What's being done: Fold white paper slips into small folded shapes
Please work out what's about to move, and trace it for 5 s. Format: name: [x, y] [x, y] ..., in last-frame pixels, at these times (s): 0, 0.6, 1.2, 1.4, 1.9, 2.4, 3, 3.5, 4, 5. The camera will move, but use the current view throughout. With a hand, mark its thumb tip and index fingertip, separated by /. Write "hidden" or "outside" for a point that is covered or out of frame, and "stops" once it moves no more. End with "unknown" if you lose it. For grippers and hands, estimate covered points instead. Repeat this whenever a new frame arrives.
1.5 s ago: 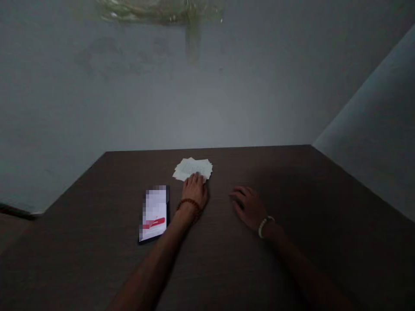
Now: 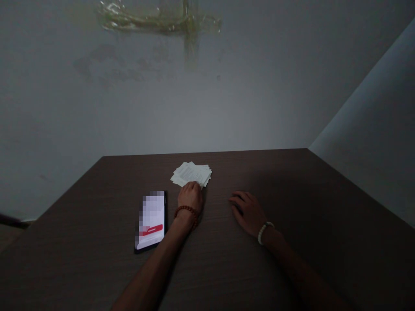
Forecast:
white printed paper slip: [196, 175] [202, 176] [221, 194] [225, 203] [223, 215] [223, 217] [223, 219] [219, 217] [222, 214] [225, 209]
left hand: [199, 189]/[200, 190] [201, 190]/[203, 190] [212, 209]/[218, 209] [215, 220]/[220, 219] [215, 213]/[216, 204] [216, 213]/[217, 203] [214, 211]/[216, 201] [213, 212]/[219, 198] [212, 207]/[217, 203] [213, 217]/[221, 210]
right hand: [234, 206]/[229, 201] [234, 206]/[230, 201] [238, 202]/[232, 197] [236, 204]/[229, 197] [230, 215]/[224, 205] [229, 217]/[224, 205] [228, 218]/[223, 204] [230, 211]/[229, 192] [230, 207]/[231, 209] [235, 206]/[230, 204]

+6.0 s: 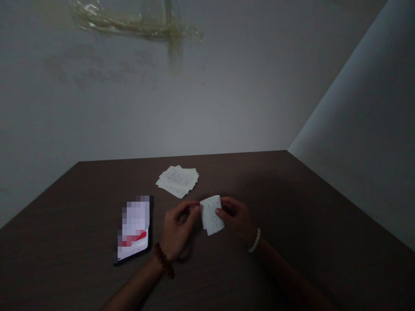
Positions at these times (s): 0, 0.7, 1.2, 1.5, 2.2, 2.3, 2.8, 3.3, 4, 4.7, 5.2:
white printed paper slip: [212, 214] [211, 216] [212, 218] [212, 217] [212, 219] [212, 219] [212, 216] [214, 225] [214, 226] stops
left hand: [199, 209]/[201, 207] [202, 211]/[200, 213] [204, 213]/[203, 212] [204, 212]/[202, 212] [203, 211]/[202, 212] [203, 211]/[202, 213] [198, 221]/[204, 218] [205, 212]/[203, 214] stops
right hand: [216, 211]/[215, 204] [215, 216]/[216, 210] [215, 215]/[216, 211] [215, 216]/[216, 210] [216, 216]/[216, 210] [216, 216]/[216, 211] [215, 219]/[218, 212] [219, 216]/[217, 208] [220, 211]/[219, 212] stops

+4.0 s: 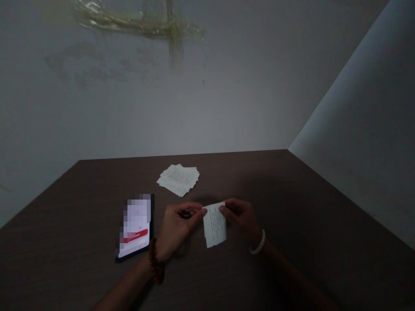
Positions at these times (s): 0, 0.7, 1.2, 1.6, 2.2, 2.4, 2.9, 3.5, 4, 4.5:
white printed paper slip: [215, 224] [214, 225] [215, 226] [213, 225] [212, 228] [208, 229] stops
left hand: [206, 210]/[206, 213] [207, 211]/[205, 213] [206, 211]/[205, 212] [204, 210]/[205, 214] [201, 217]/[203, 222] [198, 218]/[200, 221] [195, 219]/[197, 219] [195, 219]/[197, 223] [196, 224]/[195, 223] [196, 224]/[198, 221]
right hand: [220, 209]/[220, 210] [220, 209]/[220, 210] [222, 206]/[220, 210] [219, 207]/[218, 209] [216, 210]/[215, 212] [215, 214]/[215, 217] [213, 217]/[214, 218] [214, 220]/[214, 219] [215, 222]/[213, 215] [216, 222]/[213, 215]

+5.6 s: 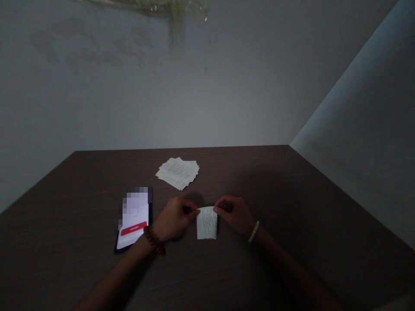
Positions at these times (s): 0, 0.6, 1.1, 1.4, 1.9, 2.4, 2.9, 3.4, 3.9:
left hand: [200, 211]/[200, 216] [199, 210]/[201, 216] [200, 210]/[201, 214] [199, 211]/[200, 215] [196, 213]/[199, 215] [196, 212]/[199, 217] [196, 217]/[197, 217] [196, 217]/[198, 215] [198, 220]/[197, 215]
right hand: [215, 210]/[216, 210] [216, 207]/[216, 207] [215, 207]/[216, 206] [215, 207]/[216, 205] [214, 212]/[214, 211] [212, 213]/[212, 215] [226, 226]/[212, 223] [228, 231]/[214, 228] [223, 233]/[212, 226]

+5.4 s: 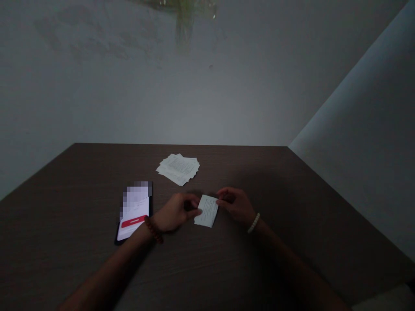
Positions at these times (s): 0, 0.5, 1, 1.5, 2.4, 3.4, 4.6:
white printed paper slip: [207, 211] [207, 196] [207, 197] [206, 195] [209, 213] stops
left hand: [201, 213]/[202, 210] [201, 200]/[201, 205] [202, 201]/[203, 205] [200, 199]/[201, 205] [199, 214]/[204, 204] [199, 209]/[199, 208] [200, 213]/[199, 207]
right hand: [216, 202]/[216, 197] [215, 198]/[214, 198] [214, 198]/[213, 201] [214, 199]/[213, 201] [215, 205]/[213, 206] [216, 206]/[208, 206] [216, 212]/[206, 211]

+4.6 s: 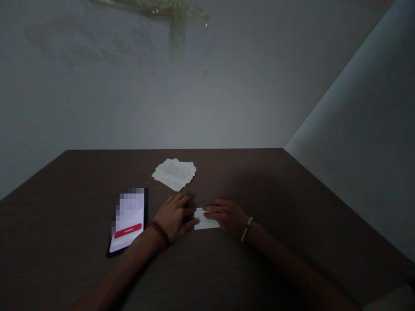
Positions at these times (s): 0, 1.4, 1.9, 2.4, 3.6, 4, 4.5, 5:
white printed paper slip: [207, 218] [211, 209] [212, 212] [211, 213] [211, 215] [211, 216] [211, 219] [208, 222]
left hand: [198, 220]/[196, 213] [201, 207]/[200, 210] [201, 206]/[201, 212] [202, 206]/[200, 210] [202, 206]/[202, 210] [203, 206]/[202, 210] [203, 208]/[203, 214] [199, 210]/[197, 215]
right hand: [213, 218]/[204, 217] [215, 203]/[218, 199] [213, 200]/[212, 201] [213, 199]/[212, 204] [210, 203]/[209, 207] [210, 204]/[210, 209] [211, 201]/[211, 205] [208, 204]/[209, 208]

